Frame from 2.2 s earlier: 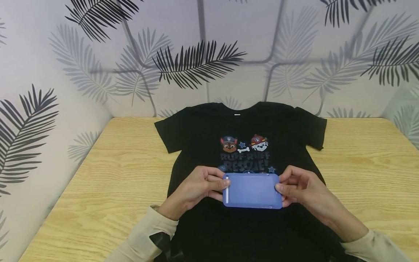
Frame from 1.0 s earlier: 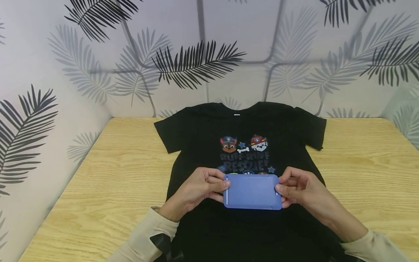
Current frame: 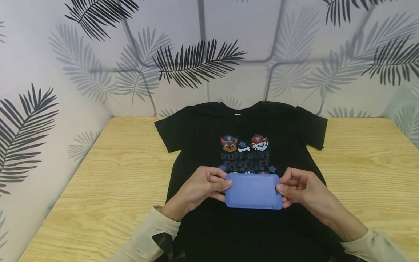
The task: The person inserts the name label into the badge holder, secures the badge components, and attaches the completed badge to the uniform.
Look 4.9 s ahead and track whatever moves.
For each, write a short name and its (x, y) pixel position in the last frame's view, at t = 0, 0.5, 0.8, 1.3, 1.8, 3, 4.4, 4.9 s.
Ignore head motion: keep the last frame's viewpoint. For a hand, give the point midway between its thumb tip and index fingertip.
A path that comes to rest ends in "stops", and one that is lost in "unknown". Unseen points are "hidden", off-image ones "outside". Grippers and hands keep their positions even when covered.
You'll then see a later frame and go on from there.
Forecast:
blue badge holder: (254, 191) (253, 192) (249, 193) (236, 192) (228, 193) (225, 194) (232, 184) (232, 182)
metal badge clip with safety pin and clear strap: hidden hidden hidden hidden (262, 184) (254, 181) (268, 170) (269, 175)
left hand: (231, 180) (231, 180) (228, 181) (218, 180) (211, 181) (208, 182) (214, 175) (214, 174)
right hand: (273, 183) (272, 184) (268, 184) (264, 169) (255, 173) (250, 179) (266, 164) (268, 167)

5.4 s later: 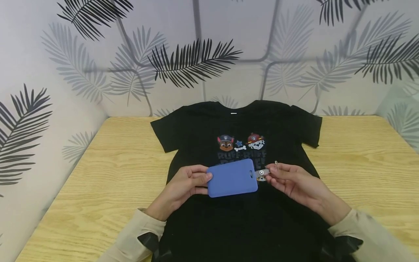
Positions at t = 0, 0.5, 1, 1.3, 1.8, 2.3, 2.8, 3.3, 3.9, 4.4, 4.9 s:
blue badge holder: (232, 178) (235, 177) (246, 181) (251, 185) (248, 192) (249, 187) (250, 182) (252, 186) (254, 191) (253, 195) (255, 197)
metal badge clip with safety pin and clear strap: (265, 172) (265, 171) (263, 169) (256, 171) (256, 169) (257, 164) (256, 157) (256, 157) (255, 160) stops
left hand: (214, 172) (216, 169) (225, 169) (238, 175) (244, 177) (246, 171) (251, 166) (252, 162) (254, 166) stops
right hand: (266, 166) (265, 165) (265, 163) (260, 161) (256, 160) (259, 154) (256, 148) (255, 148) (253, 151) (252, 151) (254, 148)

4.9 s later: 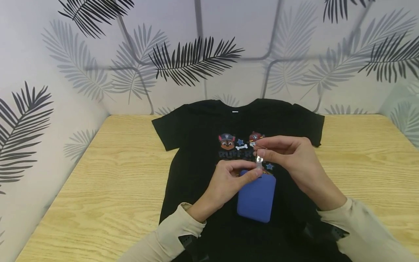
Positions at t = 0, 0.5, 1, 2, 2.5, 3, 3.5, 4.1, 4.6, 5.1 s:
blue badge holder: (257, 196) (254, 198) (254, 197) (255, 195) (248, 203) (247, 188) (257, 192) (256, 198) (253, 204) (265, 204)
metal badge clip with safety pin and clear strap: (259, 159) (259, 160) (259, 160) (257, 154) (259, 159) (261, 157) (260, 163) (256, 168) (255, 169) (261, 168)
left hand: (257, 167) (257, 167) (256, 167) (253, 163) (250, 165) (253, 158) (253, 160) (255, 165) (253, 164) (255, 158)
right hand: (255, 147) (255, 148) (255, 148) (260, 143) (259, 147) (266, 146) (262, 152) (257, 156) (259, 153) (264, 155)

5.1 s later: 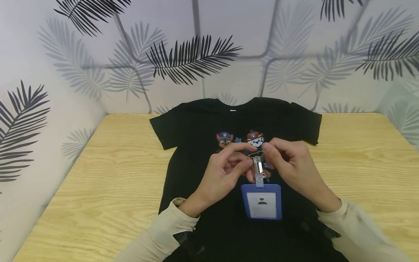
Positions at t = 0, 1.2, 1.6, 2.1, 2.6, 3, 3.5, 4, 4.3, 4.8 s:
blue badge holder: (262, 202) (255, 195) (252, 180) (256, 166) (254, 164) (253, 168) (253, 167) (253, 167) (254, 169) (256, 170)
metal badge clip with safety pin and clear strap: (258, 167) (253, 160) (249, 147) (254, 134) (253, 132) (253, 138) (253, 138) (252, 138) (253, 141) (260, 142)
left hand: (252, 156) (246, 147) (243, 137) (247, 127) (247, 126) (247, 132) (247, 131) (247, 131) (249, 134) (253, 137)
right hand: (261, 153) (262, 146) (276, 132) (275, 130) (265, 130) (260, 132) (261, 132) (261, 132) (262, 129) (262, 129)

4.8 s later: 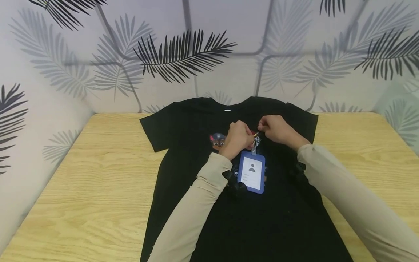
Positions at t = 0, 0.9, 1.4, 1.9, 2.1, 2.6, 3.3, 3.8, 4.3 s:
right hand: (257, 129) (256, 130) (253, 128) (256, 132) (255, 133) (263, 127) (259, 142) (265, 134) (261, 131)

